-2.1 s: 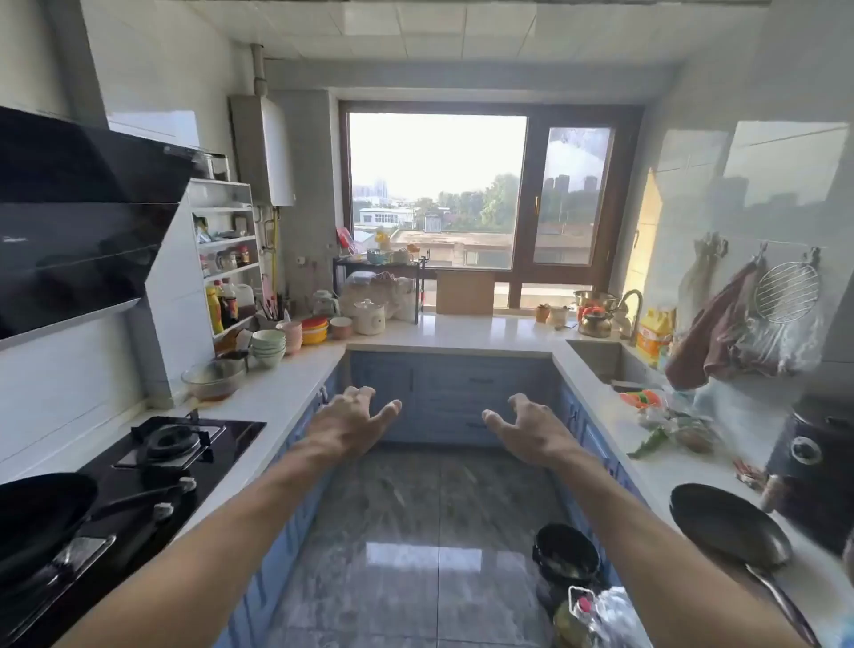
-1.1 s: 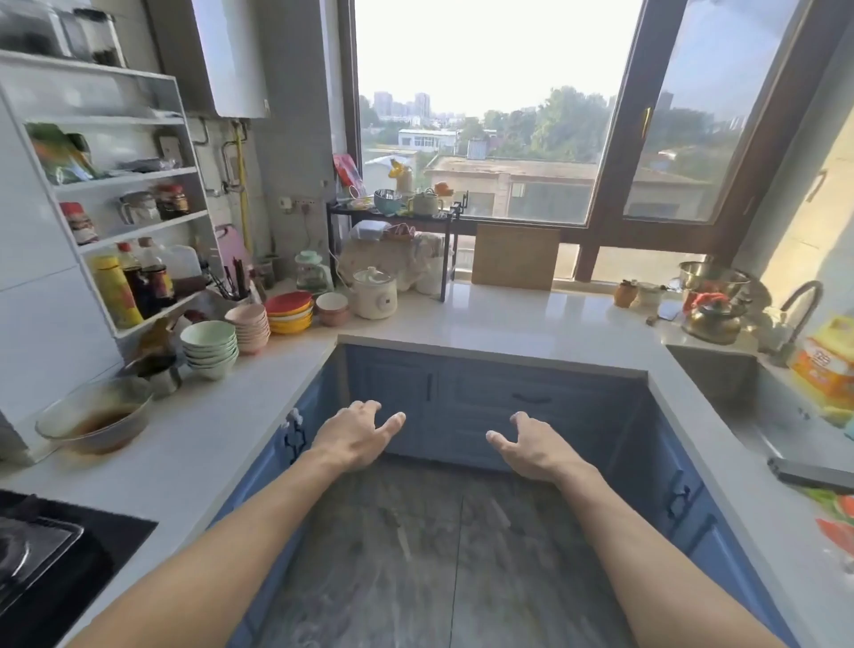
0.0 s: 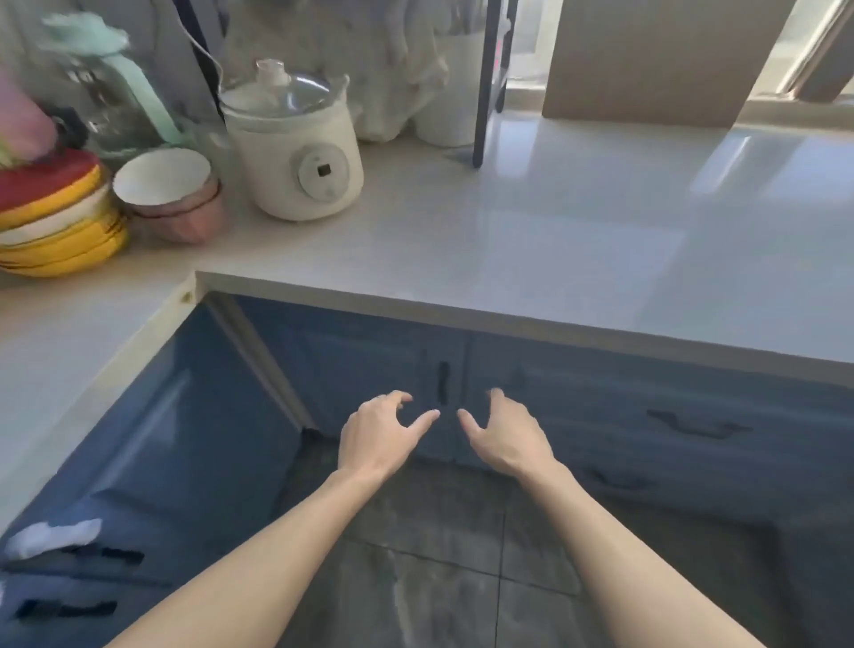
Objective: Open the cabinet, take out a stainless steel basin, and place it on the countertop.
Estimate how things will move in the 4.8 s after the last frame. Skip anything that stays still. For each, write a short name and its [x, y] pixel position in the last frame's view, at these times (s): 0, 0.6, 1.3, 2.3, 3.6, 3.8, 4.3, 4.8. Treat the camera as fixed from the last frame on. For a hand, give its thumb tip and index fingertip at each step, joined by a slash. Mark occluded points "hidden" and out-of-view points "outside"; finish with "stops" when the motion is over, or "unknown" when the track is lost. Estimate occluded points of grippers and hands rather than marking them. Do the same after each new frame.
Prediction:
blue cabinet door: [363, 371] [352, 365] [322, 414] [242, 388] stops
stainless steel basin with black handles: hidden hidden hidden [361, 442] [400, 400] [396, 404] [382, 431] [377, 426]
left hand: [440, 407]/[412, 397] [445, 406]/[429, 419] [346, 515]/[339, 496] [339, 583]/[320, 534] [371, 417]/[355, 390] [362, 422]/[351, 391] [339, 442]/[333, 405] [320, 435]/[320, 398]
right hand: [462, 406]/[491, 393] [443, 393]/[457, 388] [357, 516]/[369, 514] [362, 536]/[383, 507] [428, 423]/[455, 397] [427, 427]/[450, 406] [414, 460]/[444, 443] [406, 445]/[441, 448]

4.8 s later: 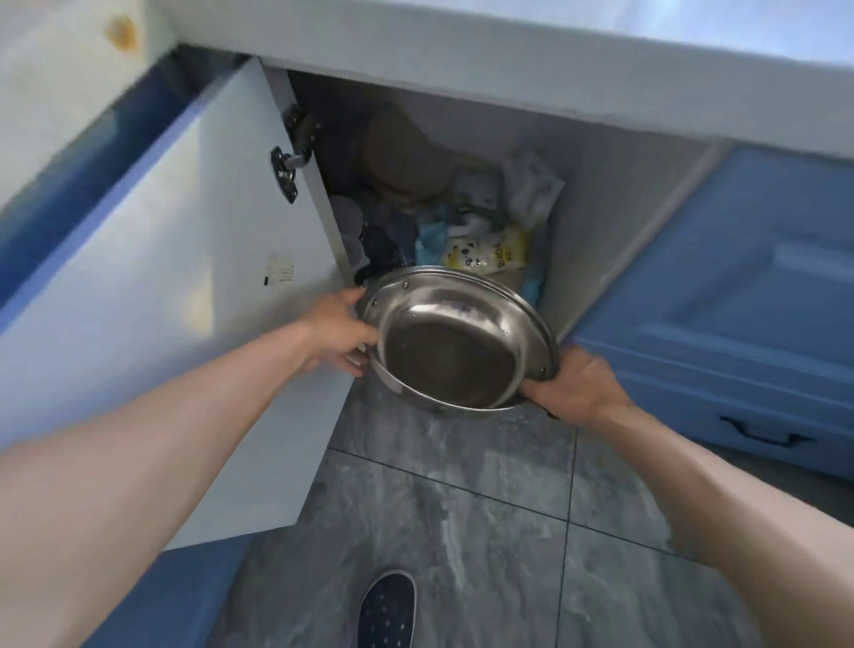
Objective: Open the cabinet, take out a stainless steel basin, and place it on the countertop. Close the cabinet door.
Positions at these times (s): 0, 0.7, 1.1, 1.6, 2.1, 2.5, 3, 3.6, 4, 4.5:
blue cabinet door: [187, 321] [187, 321] [187, 321] [187, 321] [187, 321] [187, 321] [187, 321] [187, 321] [271, 316] [349, 310]
stainless steel basin with black handles: [455, 341] hidden hidden outside outside outside outside stops

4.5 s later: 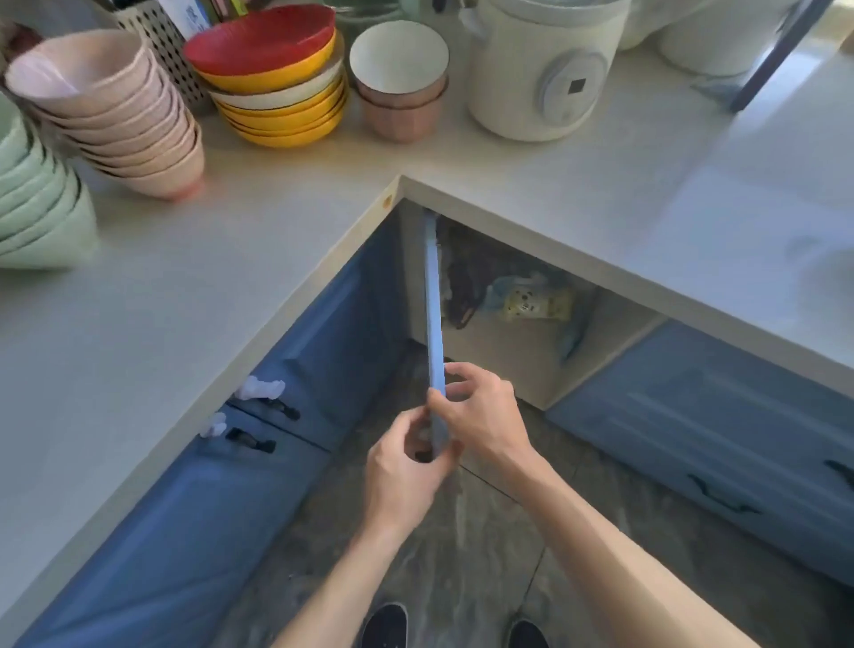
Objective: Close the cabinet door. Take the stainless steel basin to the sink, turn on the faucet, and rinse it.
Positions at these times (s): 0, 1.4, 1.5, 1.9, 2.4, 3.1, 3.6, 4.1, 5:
blue cabinet door: [435, 331] [471, 293] [471, 292] [511, 344] [511, 344] [511, 344] hidden hidden hidden
left hand: [463, 442]/[443, 412] [584, 327]/[542, 272] [585, 326]/[542, 271] [604, 335]/[556, 272] outside/[798, 156] outside outside outside outside
right hand: [429, 386]/[437, 366] [632, 319]/[606, 358] [631, 318]/[606, 358] [637, 348]/[647, 354] outside outside outside outside outside

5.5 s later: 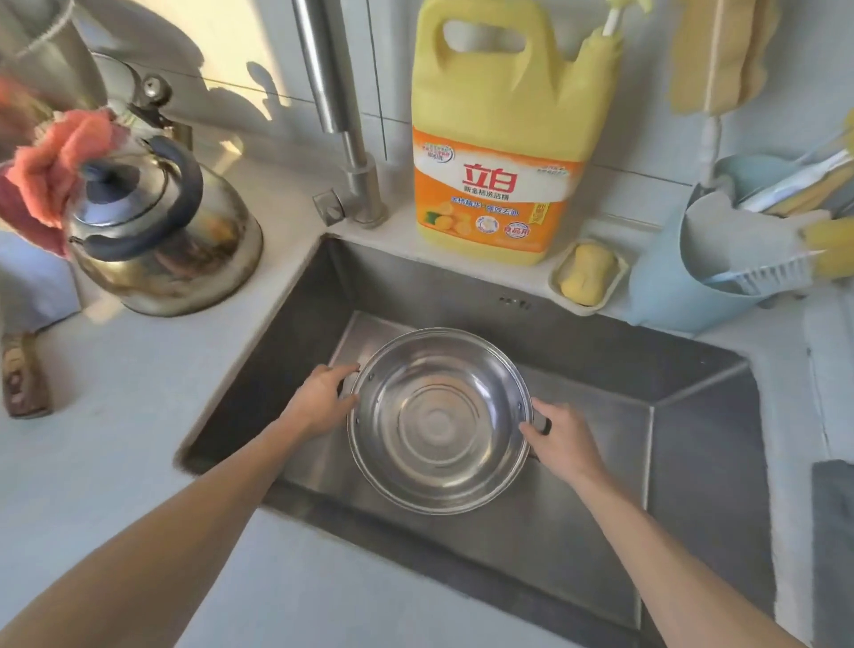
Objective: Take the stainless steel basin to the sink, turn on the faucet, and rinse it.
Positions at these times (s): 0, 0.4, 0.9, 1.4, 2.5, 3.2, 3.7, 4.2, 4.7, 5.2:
stainless steel basin with black handles: [439, 421] [440, 425] [445, 429] [441, 428] [423, 429] [430, 402] [440, 431] [438, 431] [447, 433] [451, 392]
left hand: [356, 397]/[357, 365] [364, 365]/[351, 343] [347, 212]/[342, 220] [350, 297]/[327, 279] [349, 375]/[342, 345] [342, 382]/[333, 348] [340, 409]/[349, 367] [326, 412]/[342, 383] [330, 393]/[347, 368] [336, 351]/[333, 360]
right hand: [523, 426]/[530, 402] [522, 431]/[528, 406] [524, 440]/[537, 408] [523, 442]/[533, 409] [514, 448]/[509, 422] [524, 429]/[531, 394] [532, 438]/[552, 409] [548, 482]/[554, 417] [550, 481]/[552, 431] [572, 406]/[561, 420]

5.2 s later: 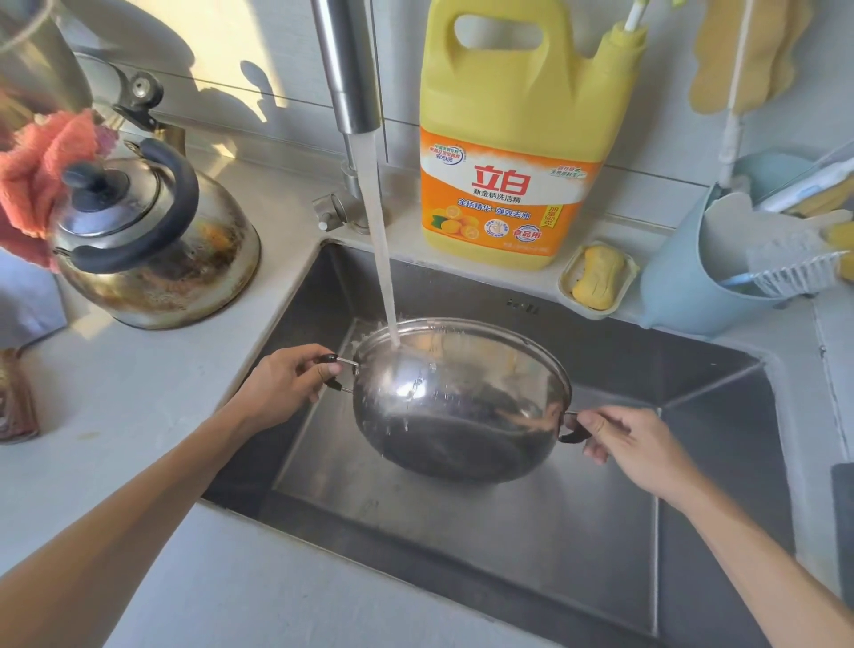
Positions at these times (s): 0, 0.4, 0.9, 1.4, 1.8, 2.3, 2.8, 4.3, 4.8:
stainless steel basin with black handles: [459, 401] [453, 398] [445, 422] [448, 420] [441, 436] [431, 432] [427, 439] [425, 427] [433, 386]
left hand: [340, 361]/[337, 370] [338, 367]/[338, 390] [330, 376]/[334, 390] [324, 391]/[332, 362] [319, 420]/[326, 398] [307, 425]/[316, 404] [302, 405]/[308, 387] [295, 400]/[311, 384] [295, 362]/[319, 399]
right hand: [584, 412]/[572, 426] [576, 394]/[572, 413] [562, 419]/[565, 386] [570, 428]/[571, 392] [557, 414]/[556, 382] [552, 405]/[550, 375] [544, 433]/[542, 414] [543, 420]/[543, 398] [563, 388]/[559, 431]

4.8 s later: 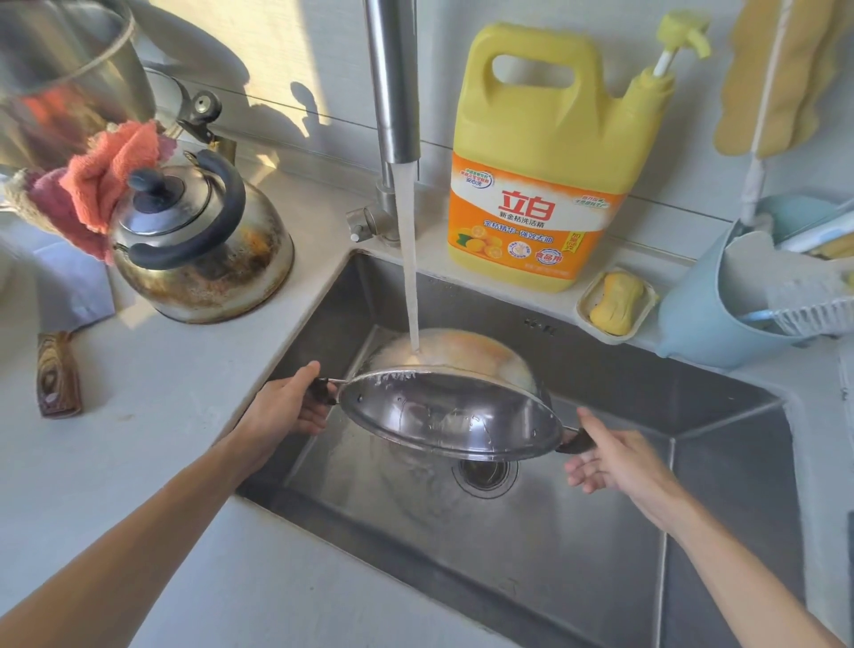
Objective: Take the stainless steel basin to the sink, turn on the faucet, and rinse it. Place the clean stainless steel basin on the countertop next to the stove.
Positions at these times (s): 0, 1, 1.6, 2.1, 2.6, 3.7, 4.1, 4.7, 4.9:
stainless steel basin with black handles: [447, 397] [447, 443] [450, 461] [449, 463] [449, 462] [471, 402] [519, 314] [635, 262] [683, 394]
left hand: [317, 363]/[337, 400] [331, 391]/[339, 414] [356, 416]/[359, 399] [351, 249]/[342, 224] [372, 266]/[361, 245] [322, 381]/[337, 366] [287, 319]/[287, 315] [207, 138]/[225, 95] [328, 156]/[366, 135]
right hand: [576, 410]/[569, 452] [565, 423]/[562, 451] [551, 461]/[554, 442] [553, 476]/[556, 443] [554, 474]/[557, 443] [626, 461]/[625, 426] [781, 435]/[821, 426] outside outside

